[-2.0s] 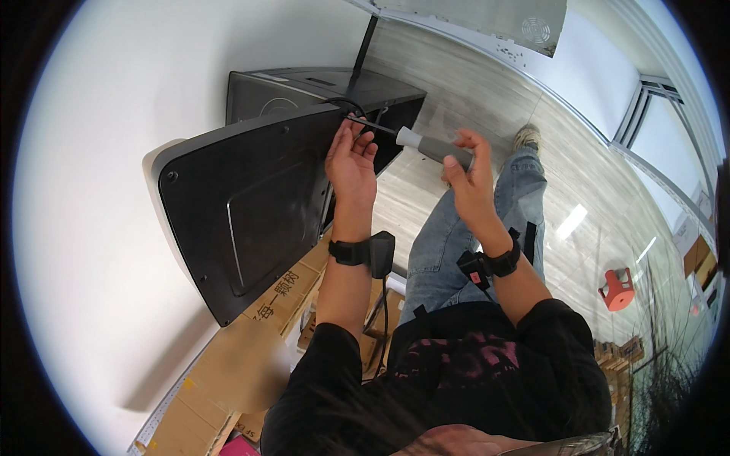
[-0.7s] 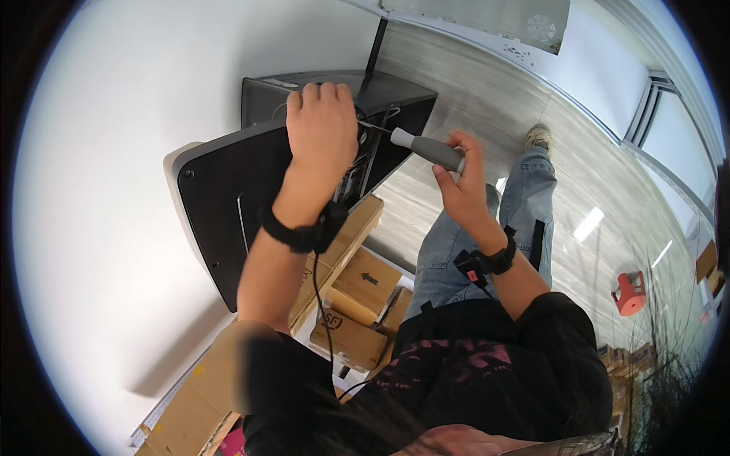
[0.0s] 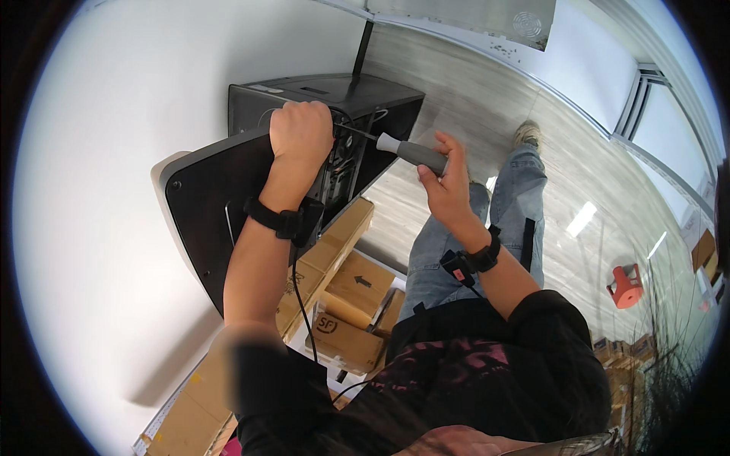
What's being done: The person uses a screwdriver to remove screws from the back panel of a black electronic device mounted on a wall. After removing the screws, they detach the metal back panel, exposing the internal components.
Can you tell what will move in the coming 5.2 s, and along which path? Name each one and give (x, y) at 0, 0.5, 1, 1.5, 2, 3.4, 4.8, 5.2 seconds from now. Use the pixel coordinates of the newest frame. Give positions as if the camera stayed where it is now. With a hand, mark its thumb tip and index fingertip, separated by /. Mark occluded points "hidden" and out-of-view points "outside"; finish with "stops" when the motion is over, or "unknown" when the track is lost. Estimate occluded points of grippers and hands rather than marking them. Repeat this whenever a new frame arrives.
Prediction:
gray-handled screwdriver: (401, 149) (400, 152) (398, 150) (429, 143) (613, 99) (457, 137) (393, 164) (382, 165)
small screw: hidden hidden hidden hidden outside (319, 123) (290, 132) hidden
left hand: (320, 121)/(311, 125) (318, 121)/(312, 125) (322, 122)/(312, 126) (327, 118)/(313, 120) outside (312, 126)/(323, 118) (296, 140)/(304, 128) (284, 185)/(279, 182)
right hand: (422, 160)/(439, 135) (419, 164)/(435, 138) (419, 158)/(423, 149) (461, 152)/(456, 139) (636, 140)/(613, 113) (488, 156)/(476, 127) (415, 187)/(410, 159) (403, 192)/(401, 162)

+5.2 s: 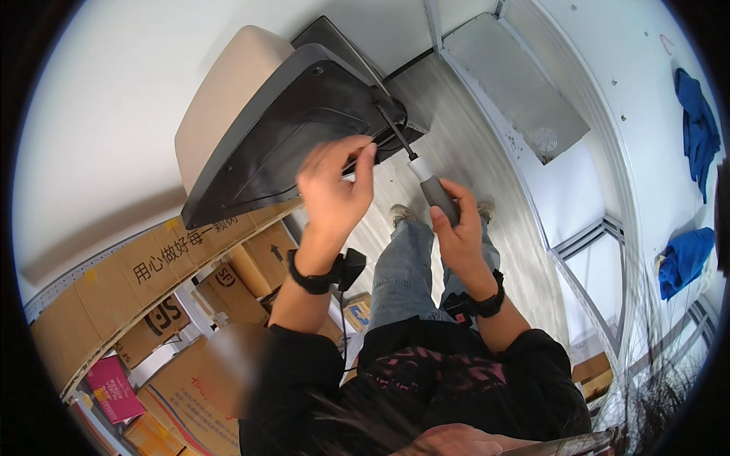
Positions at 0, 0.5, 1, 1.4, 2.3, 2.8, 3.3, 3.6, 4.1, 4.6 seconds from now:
gray-handled screwdriver: (428, 180) (431, 178) (435, 178) (433, 180) (431, 179) (434, 183) (510, 210) (574, 240) (604, 266) (554, 223)
small screw: (614, 82) (614, 82) (614, 82) (614, 82) (614, 82) (614, 82) (614, 82) (614, 82) (602, 79) (511, 126)
left hand: (368, 147)/(368, 142) (340, 82)/(329, 39) (343, 81)/(333, 43) (344, 85)/(335, 45) (340, 84)/(333, 46) (339, 85)/(331, 47) (379, 76)/(366, 25) (573, 95)/(574, 76) (595, 76)/(592, 63) (486, 109)/(497, 115)
right hand: (433, 208)/(441, 187) (436, 213)/(457, 188) (445, 210)/(477, 187) (446, 214)/(475, 192) (439, 214)/(469, 189) (453, 216)/(459, 197) (520, 249)/(517, 215) (574, 275)/(572, 243) (603, 296)/(602, 269) (563, 257)/(563, 221)

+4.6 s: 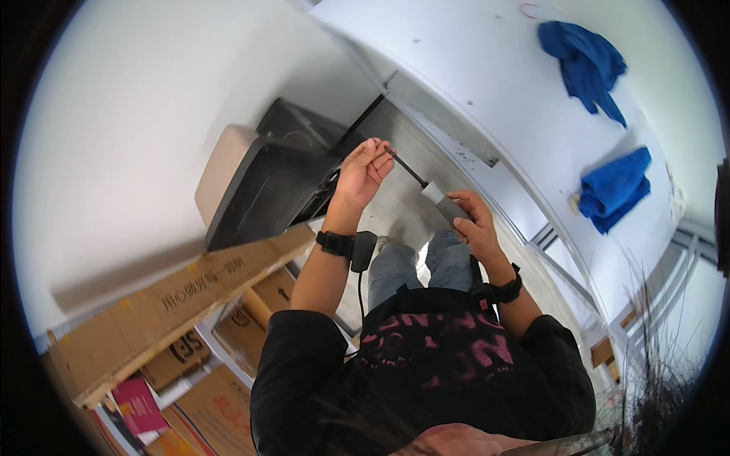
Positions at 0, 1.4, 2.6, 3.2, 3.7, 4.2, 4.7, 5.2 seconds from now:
gray-handled screwdriver: (440, 199) (312, 270) (319, 258) stops
small screw: (382, 146) (287, 243) hidden hidden hidden hidden hidden hidden
left hand: (368, 141)/(377, 142) (285, 240)/(292, 239) (289, 230)/(278, 223) stops
right hand: (457, 222)/(450, 197) (320, 282)/(317, 266) (323, 272)/(328, 255) (323, 265)/(330, 258) (317, 269)/(325, 261) (319, 264)/(326, 258) stops

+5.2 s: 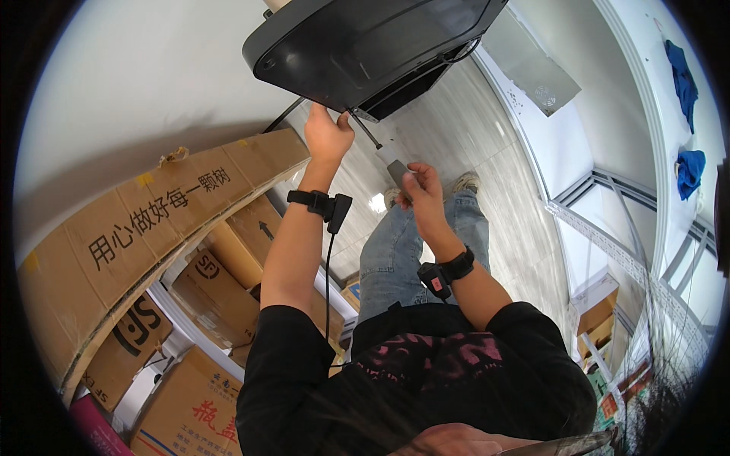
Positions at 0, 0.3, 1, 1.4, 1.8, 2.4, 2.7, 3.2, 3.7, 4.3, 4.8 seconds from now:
gray-handled screwdriver: (392, 163) (391, 166) (396, 168) (446, 171) (593, 155) (654, 136) (656, 140) (626, 109) (575, 117) (436, 175) (396, 159)
small screw: hidden hidden hidden hidden (652, 60) (652, 60) (647, 61) (613, 37) (519, 52) (345, 131) hidden
left hand: (344, 116)/(328, 96) (343, 116)/(328, 97) (344, 116)/(328, 98) (343, 120)/(323, 100) (447, 101)/(443, 95) (628, 58)/(626, 47) (623, 51)/(619, 46) (576, 28)/(580, 33) (476, 53)/(482, 57) (341, 120)/(347, 125) (328, 99)/(336, 99)
right hand: (407, 172)/(407, 167) (398, 179)/(400, 171) (404, 182)/(405, 174) (458, 185)/(455, 178) (599, 174)/(595, 165) (656, 152)/(653, 145) (657, 153)/(656, 147) (635, 125)/(629, 113) (587, 132)/(579, 118) (453, 191)/(456, 170) (405, 179)/(409, 162)

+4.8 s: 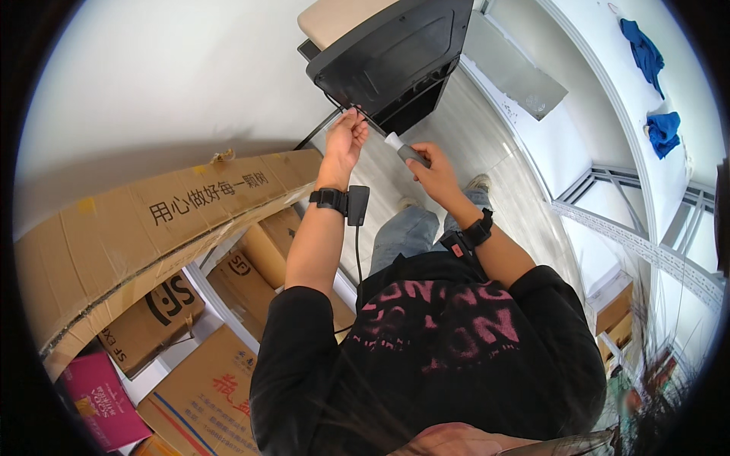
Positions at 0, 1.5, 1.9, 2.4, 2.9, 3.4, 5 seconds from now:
left hand: (352, 110)/(358, 109) (350, 106)/(341, 95) (352, 105)/(339, 95) (355, 105)/(342, 96) (354, 105)/(340, 96) stops
right hand: (409, 161)/(412, 150) (404, 156)/(408, 148) (405, 154)/(404, 150) (404, 152)/(406, 152) (402, 154)/(400, 155) (406, 156)/(403, 158) (416, 147)/(411, 152)

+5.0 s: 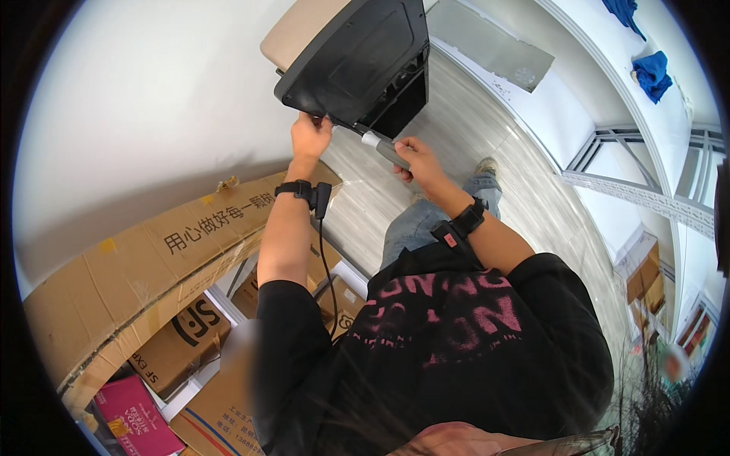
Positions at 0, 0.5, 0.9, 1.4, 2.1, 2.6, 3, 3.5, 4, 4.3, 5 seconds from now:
gray-handled screwdriver: (379, 144) (390, 144) (468, 132) (511, 118) (471, 99) (464, 99) (458, 116) (456, 122) (457, 122) (457, 123) (472, 107)
left hand: (326, 116)/(317, 112) (327, 115)/(316, 109) (329, 116)/(316, 108) (397, 139)/(397, 137) (469, 98)/(473, 101) (466, 97)/(467, 98) (463, 112)/(462, 114) (460, 118)/(460, 119) (462, 119)/(461, 120) (462, 120)/(461, 121) (477, 105)/(475, 106)
right hand: (397, 143)/(394, 149) (408, 145)/(405, 151) (486, 140)/(480, 139) (517, 127)/(510, 126) (473, 106)/(474, 103) (503, 84)/(504, 86) (510, 96)/(510, 94) (507, 93)/(507, 89) (507, 92)/(512, 92) (509, 91)/(512, 92) (532, 100)/(529, 99)

